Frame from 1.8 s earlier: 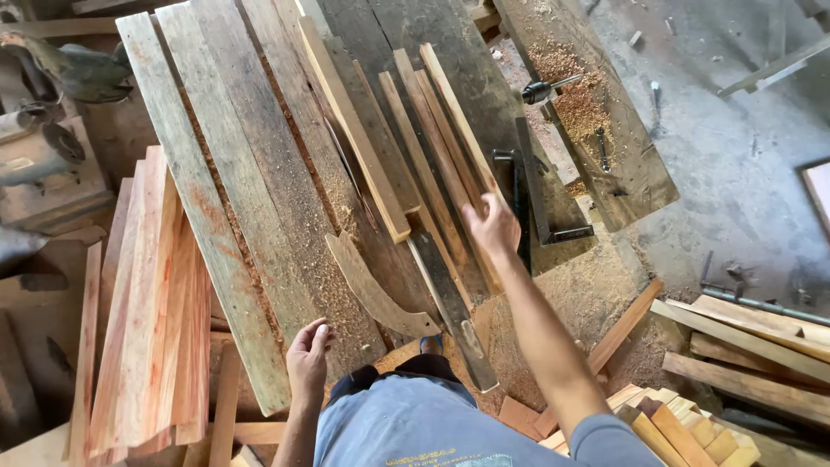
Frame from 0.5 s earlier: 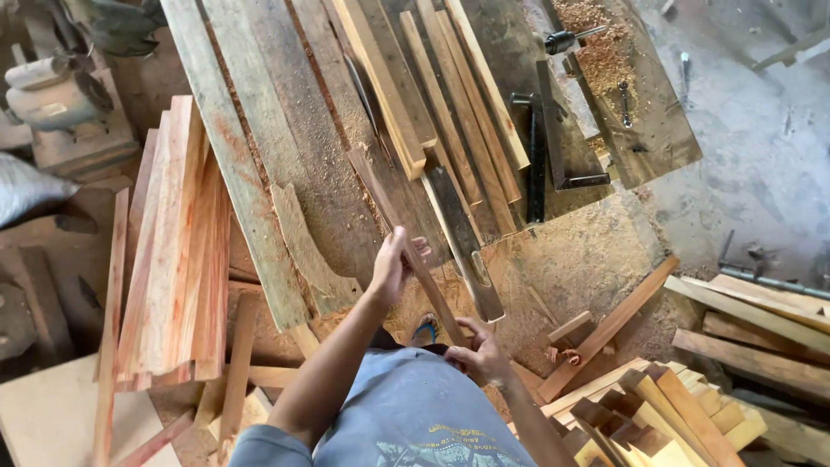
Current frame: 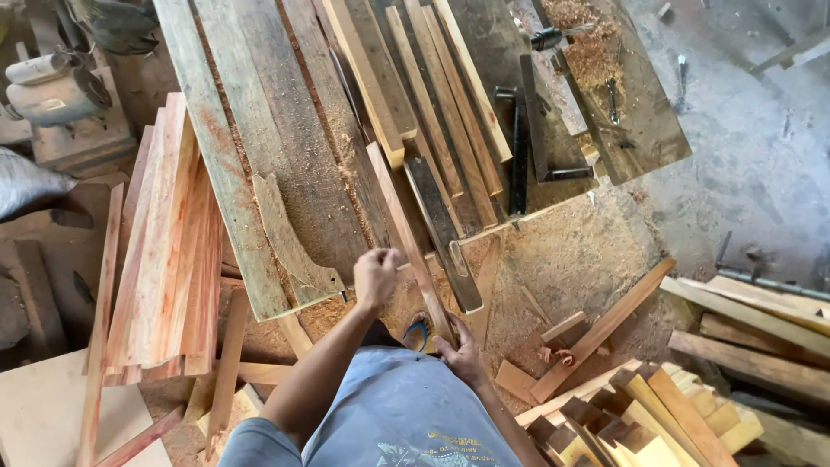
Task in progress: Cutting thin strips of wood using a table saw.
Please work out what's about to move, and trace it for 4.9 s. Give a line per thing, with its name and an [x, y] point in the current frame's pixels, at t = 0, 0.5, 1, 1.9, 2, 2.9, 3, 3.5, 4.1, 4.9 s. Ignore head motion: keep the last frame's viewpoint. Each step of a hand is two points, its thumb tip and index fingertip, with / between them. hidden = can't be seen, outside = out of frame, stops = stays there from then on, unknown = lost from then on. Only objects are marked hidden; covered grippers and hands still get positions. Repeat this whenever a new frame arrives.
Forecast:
long square wooden stick: [412, 246] [410, 250] [407, 236] [406, 230] [406, 229] [406, 222] [405, 221] [407, 217] [407, 213] [403, 204]
left hand: [401, 258]/[402, 256] [401, 221]/[388, 203] [397, 209]/[384, 192] [400, 201]/[386, 188] [400, 200]/[386, 187] [398, 194]/[387, 182] [397, 194]/[387, 182] [399, 189]/[385, 175] [399, 187]/[388, 175] [406, 207]/[396, 199]
right hand: [437, 334]/[442, 312] [432, 355]/[455, 311] [443, 352]/[444, 318] [443, 348]/[444, 313] [442, 347]/[444, 313] [442, 336]/[445, 303] [441, 336]/[444, 303] [441, 330]/[445, 302] [444, 324]/[443, 297] [447, 312]/[440, 288]

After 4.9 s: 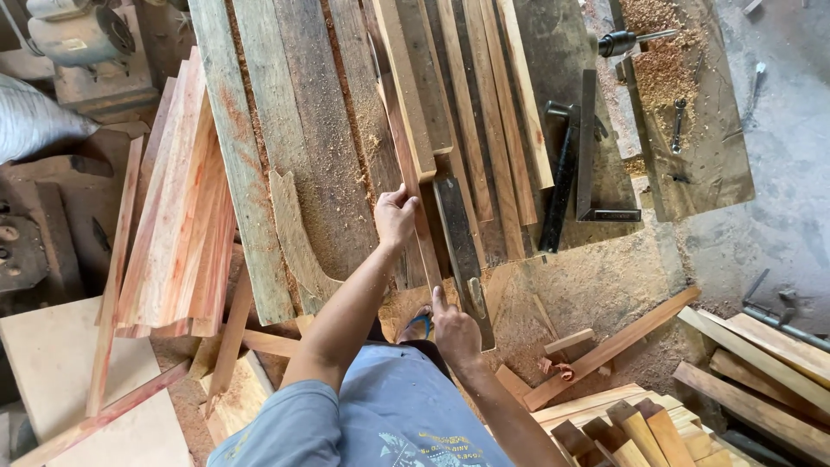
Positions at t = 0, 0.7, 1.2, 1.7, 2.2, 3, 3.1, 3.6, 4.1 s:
long square wooden stick: [414, 193] [412, 188] [411, 181] [409, 174] [408, 168] [409, 165] stops
left hand: [416, 198]/[407, 187] [414, 190]/[404, 178] [414, 185]/[402, 173] [411, 178]/[400, 165] [413, 176]/[400, 165] [418, 195]/[408, 185] [418, 195]/[409, 187] [418, 193]/[407, 183] [416, 190]/[405, 180]
right hand: [446, 311]/[442, 286] [443, 301]/[440, 280] [434, 301]/[437, 276] [432, 296]/[436, 269] [431, 293]/[435, 264] [437, 288]/[434, 253] [437, 286]/[433, 254] [435, 278]/[434, 250] [435, 274]/[432, 247]

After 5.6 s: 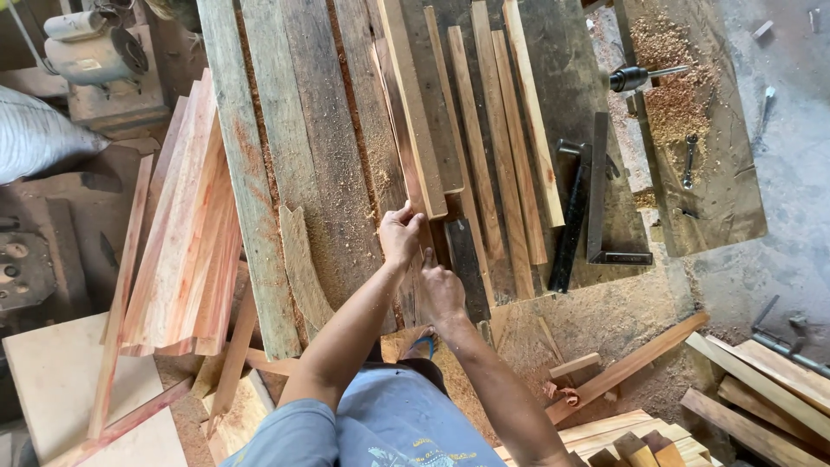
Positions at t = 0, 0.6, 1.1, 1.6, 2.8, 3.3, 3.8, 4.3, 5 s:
long square wooden stick: [406, 153] [405, 149] [404, 146] [402, 137] [403, 128] [405, 135] stops
curved wooden push stick: [301, 276] [301, 276] [301, 276] [301, 276] [301, 276] [305, 270] [358, 321] [437, 397] [457, 331]
left hand: [421, 215]/[413, 202] [421, 211]/[411, 196] [420, 206]/[410, 192] [420, 221]/[415, 214] [420, 246]/[422, 208] [424, 251]/[416, 199] [422, 246]/[412, 197] stops
right hand: [433, 278]/[433, 267] [433, 271]/[431, 245] [432, 265]/[434, 254] [430, 257]/[427, 235] [423, 238]/[429, 215] [350, 327]/[363, 307] [399, 360]/[395, 343] [469, 460]/[459, 406] [451, 366]/[474, 344]

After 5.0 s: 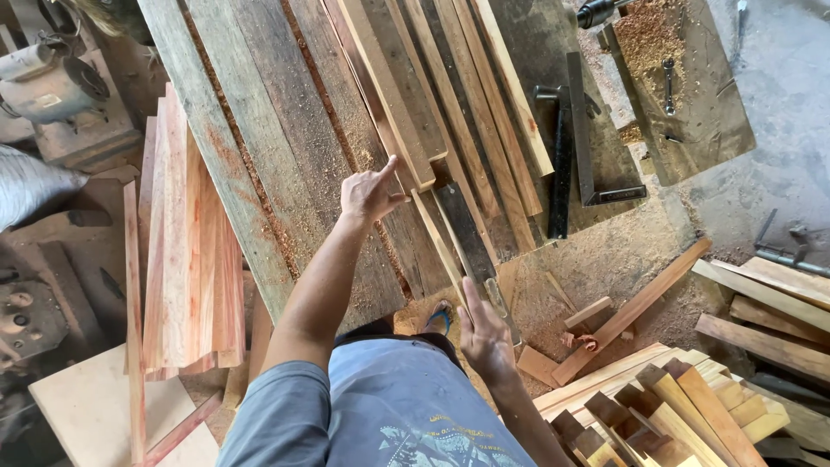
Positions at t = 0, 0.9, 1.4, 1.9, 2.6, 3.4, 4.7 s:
long square wooden stick: [370, 93] [369, 76] [369, 67] [356, 30] [363, 28] [370, 7] outside
curved wooden push stick: [447, 259] [433, 238] [430, 231] [422, 212] [409, 215] [412, 200] [405, 198]
left hand: [409, 205]/[393, 155] [404, 195]/[394, 148] [404, 188]/[398, 145] [272, 28]/[286, 5] outside outside outside
right hand: [456, 315]/[474, 289] [442, 284]/[446, 250] [439, 277]/[443, 245] [445, 252]/[448, 225] [411, 270]/[420, 230] [414, 251]/[425, 209] [410, 248]/[416, 209]

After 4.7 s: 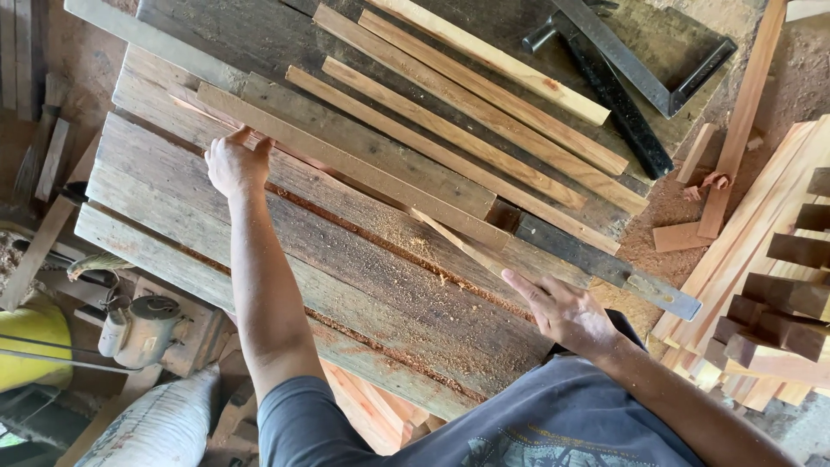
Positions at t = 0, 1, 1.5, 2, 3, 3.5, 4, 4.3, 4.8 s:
long square wooden stick: [290, 152] [286, 146] [259, 135] [191, 109] [177, 104] [172, 104] [172, 103] [150, 104] [94, 133]
curved wooden push stick: [482, 258] [480, 258] [454, 241] [384, 211] [366, 207] [365, 204] [363, 201] [357, 195] [314, 188]
thin pointed wood strip: hidden hidden hidden hidden [283, 147] [291, 158] [294, 155] [251, 162] [166, 176]
left hand: [273, 143]/[246, 129] [269, 138]/[240, 124] [263, 133]/[251, 128] [265, 133]/[254, 127] [253, 132]/[248, 134] [250, 135]/[242, 125] [249, 134]/[242, 122] [249, 128]/[222, 117] outside
right hand: [534, 298]/[511, 273] [526, 293]/[505, 272] [494, 278]/[470, 258] [406, 239]/[374, 216] [390, 240]/[353, 208] [391, 233]/[352, 208] [388, 229]/[349, 201] [381, 219]/[338, 192] [324, 209]/[283, 183]

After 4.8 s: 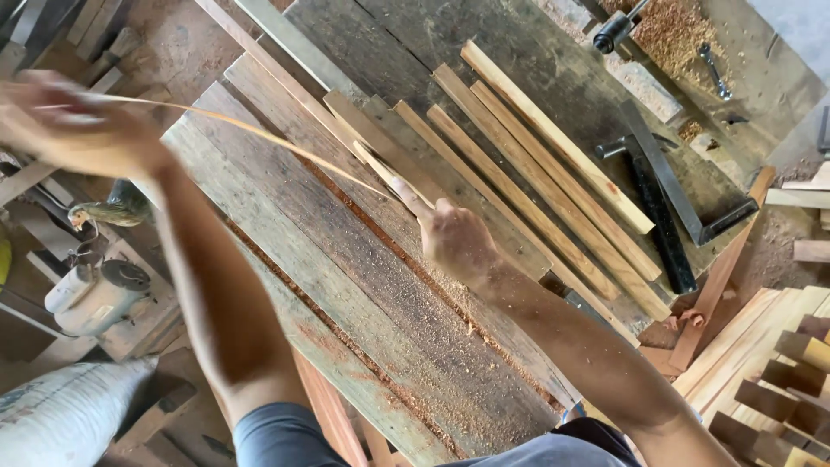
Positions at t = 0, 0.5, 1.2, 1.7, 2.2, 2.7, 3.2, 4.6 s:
long square wooden stick: [275, 69] [292, 63] [271, 156] [369, 274] [557, 306] [614, 390] [643, 444] [567, 356]
curved wooden push stick: [409, 195] [462, 357] [475, 404] [476, 431] stops
thin pointed wood strip: [240, 125] [246, 225] [246, 225] [246, 225] [246, 225] [246, 225] [246, 225] hidden
left hand: [48, 94]/[64, 92] [330, 93]/[321, 106] [333, 240]/[315, 230] [465, 367]/[428, 350] [629, 410]/[602, 363] [613, 399]/[601, 384] outside/[654, 429] [529, 321]/[510, 310]
right hand: [422, 216]/[398, 179] [515, 404]/[497, 387] [543, 403]/[505, 393] [542, 423]/[531, 376] [621, 423]/[602, 393] [737, 464]/[709, 414] outside/[776, 443] [671, 454]/[655, 426]

